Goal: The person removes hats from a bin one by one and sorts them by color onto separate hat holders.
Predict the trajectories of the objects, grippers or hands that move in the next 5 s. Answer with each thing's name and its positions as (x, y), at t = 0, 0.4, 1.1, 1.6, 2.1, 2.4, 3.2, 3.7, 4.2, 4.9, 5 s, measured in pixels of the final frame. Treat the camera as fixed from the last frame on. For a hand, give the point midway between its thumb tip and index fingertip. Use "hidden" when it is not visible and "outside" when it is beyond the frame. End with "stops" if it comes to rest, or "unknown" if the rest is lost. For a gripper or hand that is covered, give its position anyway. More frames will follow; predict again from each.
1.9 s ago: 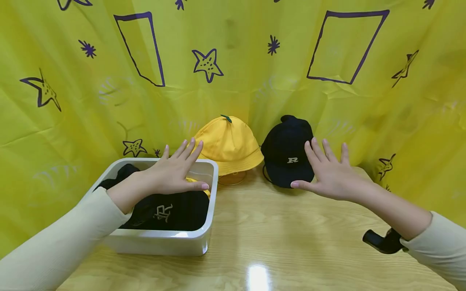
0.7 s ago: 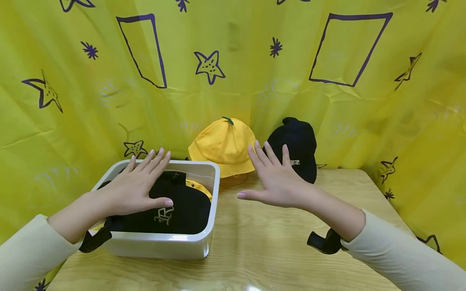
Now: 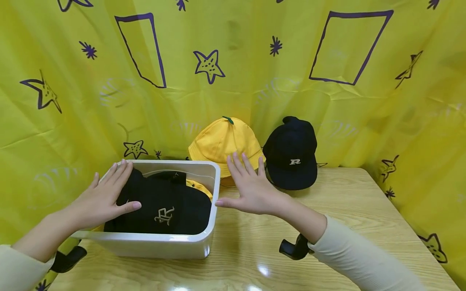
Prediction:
white plastic bin: (153, 209) (153, 209) (153, 209) (154, 209) (157, 209) (160, 210) (175, 210) (185, 210) (195, 210) (213, 211) (216, 212)
black cap with gold gothic R: (167, 207) (167, 207) (167, 206) (167, 206) (170, 206) (174, 207) (189, 207) (197, 206) (206, 206) (223, 209) (225, 209)
navy cap with white R: (131, 181) (131, 181) (119, 194) (119, 193) (122, 193) (124, 195) (138, 195) (145, 195) (155, 196) (168, 199) (168, 200)
left hand: (138, 183) (122, 193) (105, 199) (103, 199) (106, 200) (110, 200) (127, 198) (135, 198) (146, 203) (165, 206) (168, 206)
right hand: (225, 178) (211, 192) (199, 205) unknown

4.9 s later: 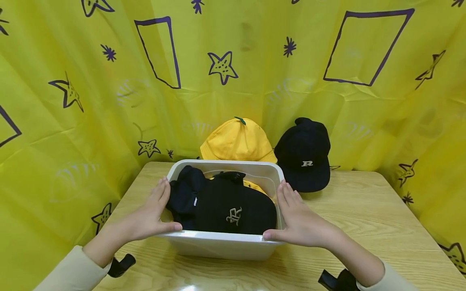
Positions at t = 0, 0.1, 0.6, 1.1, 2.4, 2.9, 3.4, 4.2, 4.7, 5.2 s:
white plastic bin: (225, 210) (228, 210) (241, 212) (255, 212) (279, 213) (281, 212) stops
black cap with gold gothic R: (234, 208) (237, 208) (249, 209) (263, 210) (288, 211) (291, 211) stops
navy cap with white R: (186, 195) (188, 195) (200, 195) (218, 194) (245, 193) (250, 190) stops
left hand: (179, 204) (181, 204) (194, 204) unknown

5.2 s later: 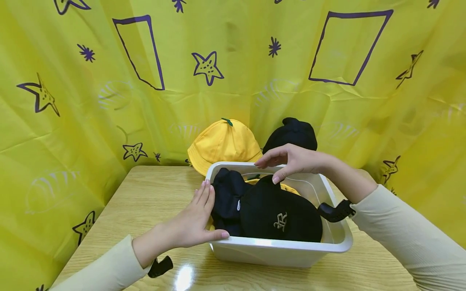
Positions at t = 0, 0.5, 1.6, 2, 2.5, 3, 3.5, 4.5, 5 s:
black cap with gold gothic R: (280, 213) (280, 213) (277, 216) (270, 209) (263, 187) (278, 163) (287, 151) (288, 135) (297, 129)
left hand: (224, 210) (225, 210) (224, 210) (224, 210) (223, 210) (224, 210) (225, 209) (270, 178) (282, 163)
right hand: (268, 175) (264, 178) (272, 201) (278, 186) (288, 156) (306, 133) (318, 121) (319, 108) (333, 106)

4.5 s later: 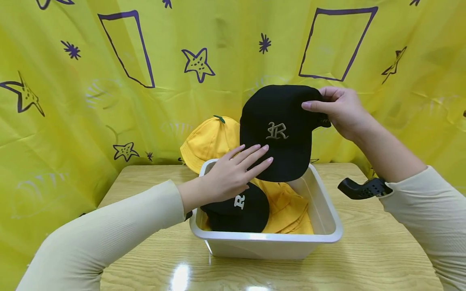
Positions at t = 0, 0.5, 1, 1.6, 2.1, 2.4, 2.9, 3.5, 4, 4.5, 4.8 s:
black cap with gold gothic R: (279, 131) (287, 125) (292, 122) (285, 101) (295, 82) (290, 81) (289, 94) (288, 117) (288, 135) stops
left hand: (263, 174) (274, 159) (267, 131) (272, 113) (283, 93) (284, 94) (281, 106) (288, 133) (285, 158) (286, 164) (284, 170)
right hand: (308, 104) (322, 102) (322, 108) (314, 123) (312, 107) (320, 101) (313, 115) (320, 137) (312, 161) (311, 168) (313, 169)

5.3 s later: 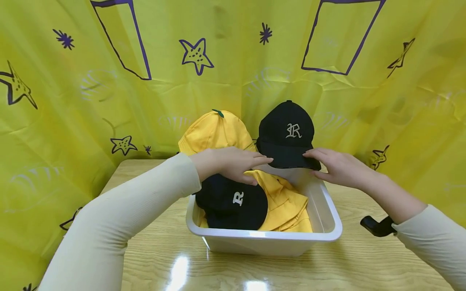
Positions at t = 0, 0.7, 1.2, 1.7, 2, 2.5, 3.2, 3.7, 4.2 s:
navy cap with white R: (232, 200) (232, 200) (232, 200) (232, 200) (232, 200) (232, 200) (229, 197) (235, 196) (237, 180)
left hand: (268, 173) (245, 188) (226, 209) (215, 224) (213, 228) (211, 235) (212, 236) (212, 235) (213, 226)
right hand: (313, 166) (306, 161) (291, 158) (268, 154) (249, 155) (229, 167) (224, 177) (237, 175) (248, 152)

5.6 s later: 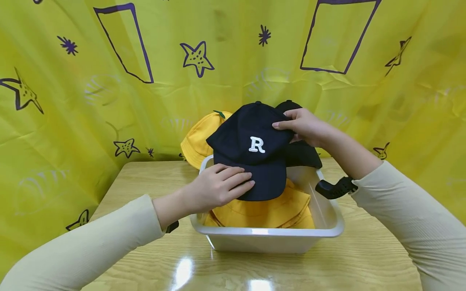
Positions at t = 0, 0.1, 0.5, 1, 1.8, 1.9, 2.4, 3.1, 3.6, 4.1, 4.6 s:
navy cap with white R: (254, 150) (255, 149) (258, 137) (269, 97) (273, 97) (275, 96) (279, 82) (290, 74) (287, 92) (289, 114) (290, 119)
left hand: (251, 181) (247, 178) (236, 153) (225, 122) (233, 119) (236, 117) (260, 97) (286, 90) (279, 112) (283, 138) (286, 142)
right hand: (278, 126) (282, 127) (292, 118) (298, 116) (311, 111) (309, 106) (303, 95) (319, 88) (306, 111) (310, 139) (310, 143)

